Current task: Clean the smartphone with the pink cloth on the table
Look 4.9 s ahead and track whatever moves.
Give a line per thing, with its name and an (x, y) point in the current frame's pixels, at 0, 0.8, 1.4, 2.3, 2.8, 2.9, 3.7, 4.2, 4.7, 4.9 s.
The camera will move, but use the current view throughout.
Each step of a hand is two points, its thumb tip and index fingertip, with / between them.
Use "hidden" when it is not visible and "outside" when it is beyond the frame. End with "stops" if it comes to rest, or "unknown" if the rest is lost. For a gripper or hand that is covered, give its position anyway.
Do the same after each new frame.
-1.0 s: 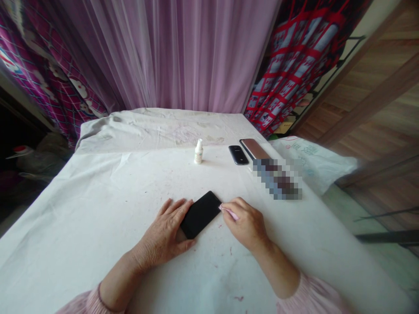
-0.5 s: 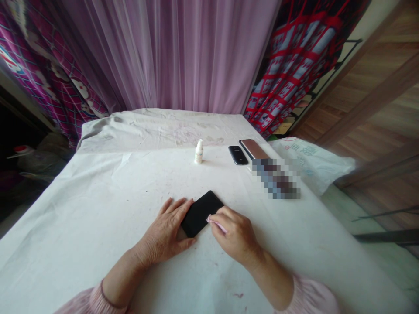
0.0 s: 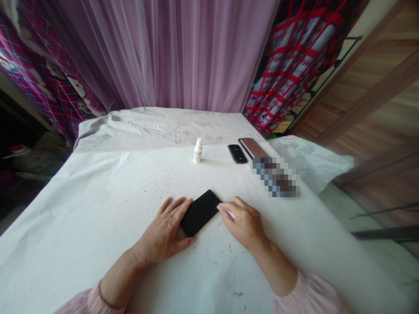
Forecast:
small folded pink cloth: (225, 210) (207, 223) (225, 208) (207, 222) (224, 208) (225, 206) (212, 215) (197, 228) (213, 215) (219, 209)
right hand: (223, 207)/(219, 208) (211, 221)/(204, 224) (225, 206)/(220, 205) (210, 220)/(204, 222) (224, 206)/(219, 205) (225, 204)/(220, 203) (215, 213)/(209, 214) (201, 227)/(196, 229) (215, 212)/(209, 212) (221, 207)/(215, 207)

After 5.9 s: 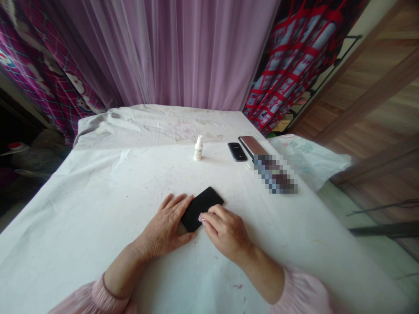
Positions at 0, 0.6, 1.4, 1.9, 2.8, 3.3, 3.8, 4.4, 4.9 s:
small folded pink cloth: (202, 219) (223, 204) (202, 219) (218, 211) (219, 217) (217, 196) (218, 209) (217, 197) (217, 203)
left hand: (192, 233)/(193, 196) (192, 233)/(193, 196) (193, 229)/(194, 197) (195, 228)/(194, 200) (189, 213)/(189, 192) stops
right hand: (206, 217)/(201, 220) (223, 201)/(218, 200) (206, 218)/(200, 219) (219, 209)/(212, 210) (217, 214)/(211, 215) (215, 195)/(211, 195) (217, 208)/(211, 212) (216, 195)/(211, 196) (216, 203)/(210, 204)

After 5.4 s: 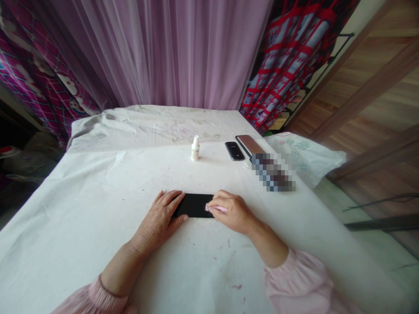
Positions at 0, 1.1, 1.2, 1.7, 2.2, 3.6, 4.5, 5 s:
small folded pink cloth: (213, 208) (204, 223) (204, 224) (205, 210) (195, 221) (209, 193) (201, 206) (209, 193)
left hand: (186, 215)/(186, 195) (177, 204)/(180, 198) (180, 207)/(183, 198) (194, 227)/(188, 197) (194, 224)/(188, 196) (196, 234)/(190, 197) stops
right hand: (212, 207)/(206, 209) (205, 220)/(198, 226) (204, 221)/(196, 226) (205, 209)/(199, 211) (197, 219)/(197, 224) (211, 192)/(206, 194) (202, 203)/(197, 204) (210, 191)/(205, 191)

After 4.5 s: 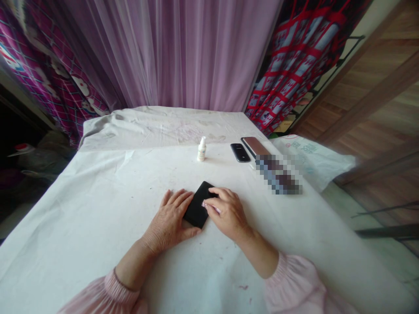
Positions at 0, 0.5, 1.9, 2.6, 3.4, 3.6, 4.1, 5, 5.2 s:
black smartphone: (200, 204) (201, 205) (201, 206) (200, 206) (202, 213) stops
small folded pink cloth: (208, 206) (215, 193) (218, 197) (222, 205) (223, 203) (224, 204) (221, 206) (222, 200) (223, 204)
left hand: (201, 233)/(196, 196) (202, 233)/(196, 196) (202, 235)/(196, 197) (197, 221)/(192, 195) (193, 224)/(193, 199) (194, 225)/(194, 201) stops
right hand: (208, 203)/(204, 204) (216, 191)/(211, 192) (217, 195)/(213, 196) (219, 203)/(215, 205) (220, 202)/(218, 207) (221, 203)/(218, 207) (218, 205)/(214, 209) (219, 199)/(215, 201) (220, 202)/(217, 206)

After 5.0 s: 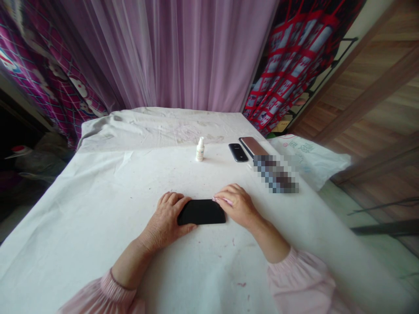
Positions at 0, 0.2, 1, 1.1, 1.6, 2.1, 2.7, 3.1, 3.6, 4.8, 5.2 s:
small folded pink cloth: (220, 200) (222, 203) (220, 202) (220, 202) (222, 214) (219, 202) (208, 210) (220, 203) (208, 203) (207, 205) (205, 208)
right hand: (217, 198)/(214, 201) (218, 202)/(216, 205) (218, 200)/(215, 205) (218, 200)/(214, 205) (218, 212)/(215, 217) (218, 201)/(214, 204) (208, 208)/(205, 212) (220, 202)/(217, 206) (209, 201)/(206, 204) (209, 205)/(205, 208) (206, 208)/(203, 211)

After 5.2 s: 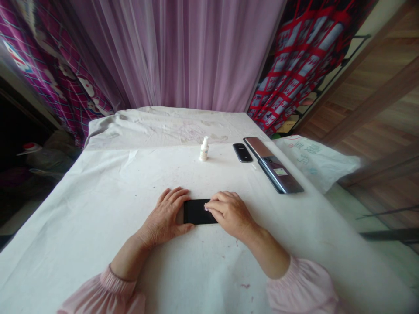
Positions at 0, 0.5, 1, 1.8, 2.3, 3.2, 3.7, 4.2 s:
small folded pink cloth: (208, 208) (224, 209) (214, 218) (216, 204) (226, 220) (227, 200) (233, 213) (233, 201)
right hand: (209, 207)/(206, 210) (226, 209)/(221, 213) (214, 216)/(210, 221) (217, 203)/(212, 207) (223, 219)/(218, 225) (224, 198)/(219, 200) (231, 214)/(227, 217) (230, 199)/(226, 202)

